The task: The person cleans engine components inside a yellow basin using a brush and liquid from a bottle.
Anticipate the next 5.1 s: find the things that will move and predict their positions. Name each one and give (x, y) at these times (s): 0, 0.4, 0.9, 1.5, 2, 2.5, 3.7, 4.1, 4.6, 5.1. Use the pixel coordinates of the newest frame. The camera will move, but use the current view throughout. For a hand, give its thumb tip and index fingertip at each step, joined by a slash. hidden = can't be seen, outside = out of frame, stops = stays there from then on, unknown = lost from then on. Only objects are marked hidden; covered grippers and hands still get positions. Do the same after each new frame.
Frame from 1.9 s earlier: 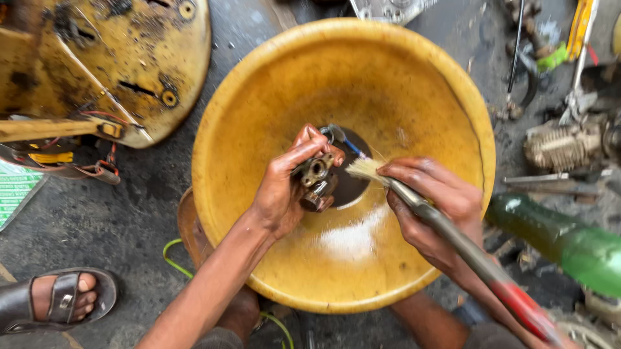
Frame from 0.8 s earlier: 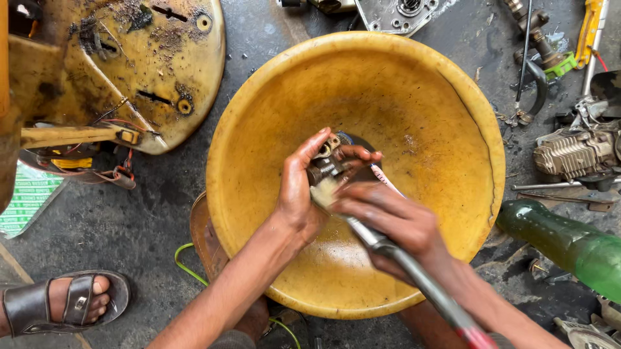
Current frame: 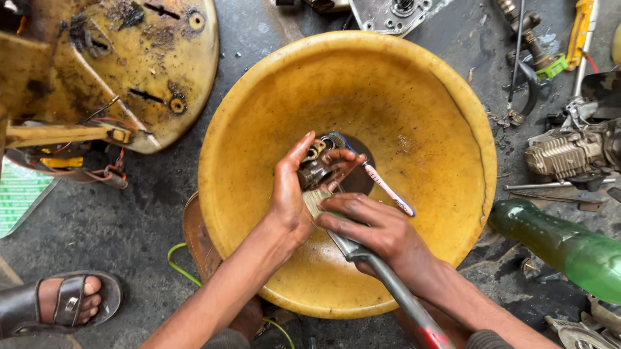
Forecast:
small metal carburetor body: (315, 165) (320, 163) (321, 172) (326, 170) (325, 158) (326, 157) (326, 154) (329, 156) (307, 160) (310, 151)
paintbrush with grey and red handle: (374, 262) (392, 246) (434, 244) (402, 231) (367, 245) (428, 222) (372, 255) (386, 262) stops
blue and pink toothbrush: (375, 176) (375, 176) (375, 176) (375, 176) (375, 176) (375, 176) (375, 176) (376, 179) (393, 183) (377, 224)
left hand: (307, 134)/(344, 148) (313, 136)/(352, 157) (327, 148)/(352, 146) (331, 145)/(344, 147) (318, 146)/(317, 133) (334, 148)/(336, 134) (342, 156)/(332, 130) (349, 156)/(347, 142) (301, 139)/(304, 131) (290, 114)/(310, 123)
right hand: (352, 248)/(329, 211) (358, 207)/(346, 189) (385, 209)/(379, 191) (363, 205)/(353, 186) (367, 232)/(342, 198) (385, 189)/(383, 164) (368, 240)/(343, 208) (389, 201)/(388, 174) (417, 206)/(419, 190) (401, 245)/(390, 221)

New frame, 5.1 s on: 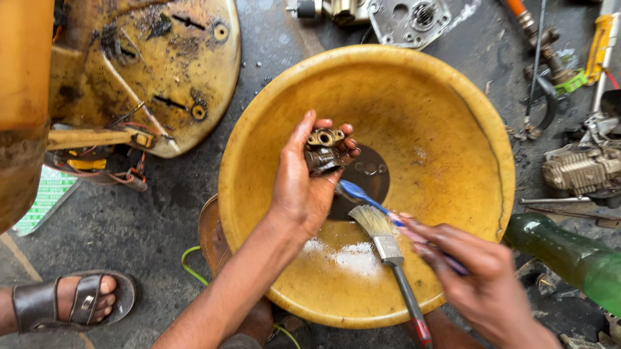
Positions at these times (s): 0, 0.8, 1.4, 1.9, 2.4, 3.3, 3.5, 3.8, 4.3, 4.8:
small metal carburetor body: (325, 151) (343, 134) (354, 130) (347, 130) (360, 142) (348, 139) (359, 142) (353, 135) (354, 135) (347, 137)
blue and pink toothbrush: (398, 222) (408, 205) (406, 201) (393, 195) (395, 203) (415, 218) (417, 204) (396, 204) (398, 199) (400, 192)
left hand: (307, 115)/(325, 124) (326, 108)/(349, 107) (340, 108)/(364, 107) (335, 105)/(357, 105) (342, 116)/(367, 116) (337, 112)/(355, 114) (350, 118)/(366, 118) (337, 114)/(356, 111) (339, 115)/(358, 112) (335, 116)/(352, 114)
right hand: (415, 247)/(404, 223) (397, 231)/(389, 205) (405, 230)/(398, 215) (385, 227)/(380, 198) (390, 217)/(375, 194) (426, 248)/(423, 223) (423, 233)/(421, 213) (406, 230)/(409, 220) (412, 227)/(414, 218) (411, 219)/(413, 199)

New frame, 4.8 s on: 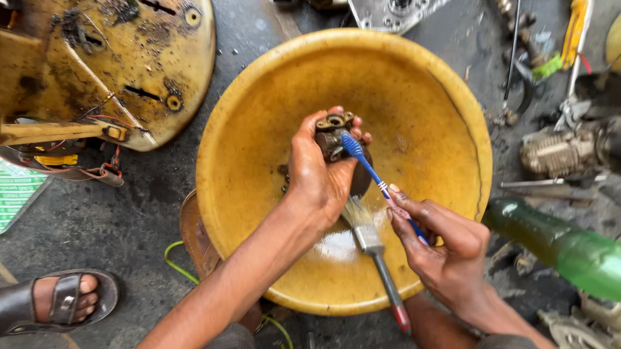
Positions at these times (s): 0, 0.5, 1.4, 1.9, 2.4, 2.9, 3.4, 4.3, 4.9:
small metal carburetor body: (334, 136) (333, 138) (328, 133) (327, 129) (336, 127) (351, 128) (361, 130) (342, 107) (351, 116)
blue and pink toothbrush: (386, 191) (368, 193) (402, 219) (385, 223) (369, 195) (366, 198) (368, 188) (384, 196) (383, 194)
left hand: (321, 114)/(338, 112) (318, 120)/(335, 117) (305, 108)/(333, 105) (320, 100)/(335, 98) (307, 87)/(337, 102) (325, 96)/(346, 105) (336, 107)/(355, 116) (310, 72)/(332, 79) (324, 84)/(344, 90)
right hand: (398, 217)/(400, 197) (379, 220)/(378, 200) (412, 240)/(409, 219) (393, 243)/(386, 222) (378, 220)/(372, 194) (367, 211)/(367, 184) (371, 203)/(369, 186) (389, 218)/(388, 196) (389, 213)/(386, 194)

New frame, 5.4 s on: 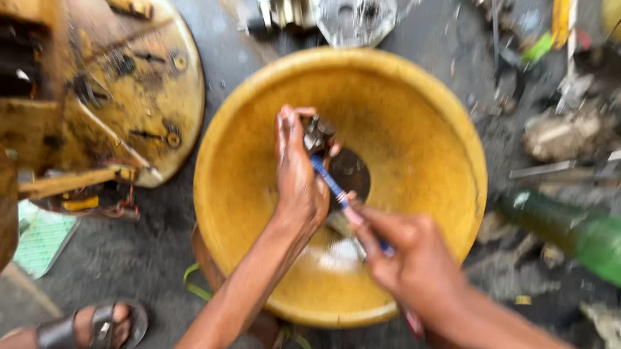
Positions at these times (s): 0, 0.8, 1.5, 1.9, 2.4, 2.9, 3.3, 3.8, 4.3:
small metal carburetor body: (316, 135) (305, 145) (280, 156) (285, 143) (286, 144) (318, 148) (305, 143) (311, 148) (315, 151)
blue and pink toothbrush: (346, 204) (352, 218) (385, 247) (386, 221) (327, 205) (349, 192) (350, 208) (351, 211) (353, 214)
left hand: (286, 109)/(308, 112) (276, 120)/(297, 121) (274, 131)/(272, 117) (272, 133)/(289, 119) (252, 112)/(289, 117) (293, 119)/(345, 127) (278, 114)/(303, 115) (285, 125)/(308, 129) (292, 124)/(315, 129)
right hand: (352, 220)/(344, 198) (362, 242)/(358, 222) (392, 263)/(377, 243) (400, 249)/(396, 221) (334, 224)/(328, 195) (352, 214)/(348, 185) (357, 228)/(350, 207) (360, 226)/(354, 206) (364, 234)/(355, 205)

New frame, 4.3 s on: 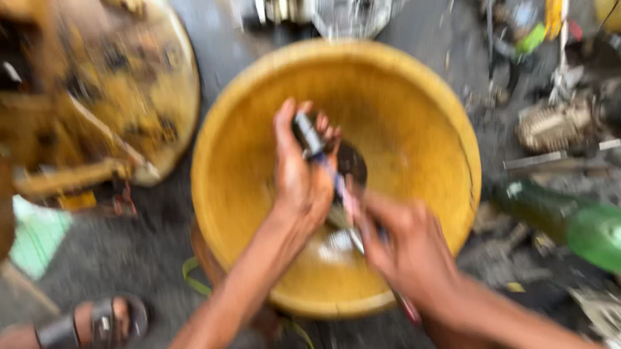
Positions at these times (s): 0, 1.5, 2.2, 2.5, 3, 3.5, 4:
small metal carburetor body: (309, 135) (316, 139) (304, 141) (305, 135) (291, 125) (285, 134) (317, 142)
blue and pink toothbrush: (347, 198) (355, 189) (375, 205) (384, 206) (386, 203) (370, 214) (351, 187)
left hand: (284, 107)/(308, 112) (298, 110)/(314, 117) (282, 112)/(305, 115) (298, 132)/(305, 104) (274, 112)/(283, 105) (249, 109)/(285, 109) (297, 119)/(313, 113)
right hand: (359, 217)/(350, 188) (371, 219)/(355, 181) (390, 228)/(380, 203) (408, 231)/(387, 200) (400, 231)/(396, 203) (389, 249)/(380, 220) (352, 193)/(345, 171)

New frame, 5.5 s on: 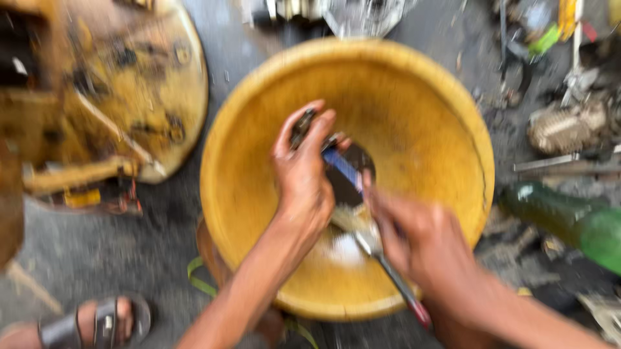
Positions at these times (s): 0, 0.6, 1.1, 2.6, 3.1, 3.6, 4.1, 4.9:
small metal carburetor body: (307, 129) (272, 113) (287, 131) (323, 140) (321, 132) (328, 138) (322, 142) (296, 148)
blue and pink toothbrush: (365, 188) (379, 210) (391, 209) (359, 186) (356, 185) (365, 193) (364, 187) (396, 201)
left hand: (327, 115)/(320, 104) (302, 103)/(289, 90) (281, 100)/(291, 102) (305, 112)/(315, 108) (302, 109)/(313, 106) (310, 117)/(322, 107) (302, 124)/(314, 112) (267, 126)/(294, 107)
right hand: (376, 209)/(363, 182) (391, 232)/(385, 209) (399, 228)/(397, 213) (382, 225)/(362, 185) (385, 212)/(374, 177) (398, 217)/(388, 182) (389, 226)/(368, 186) (411, 226)/(397, 193)

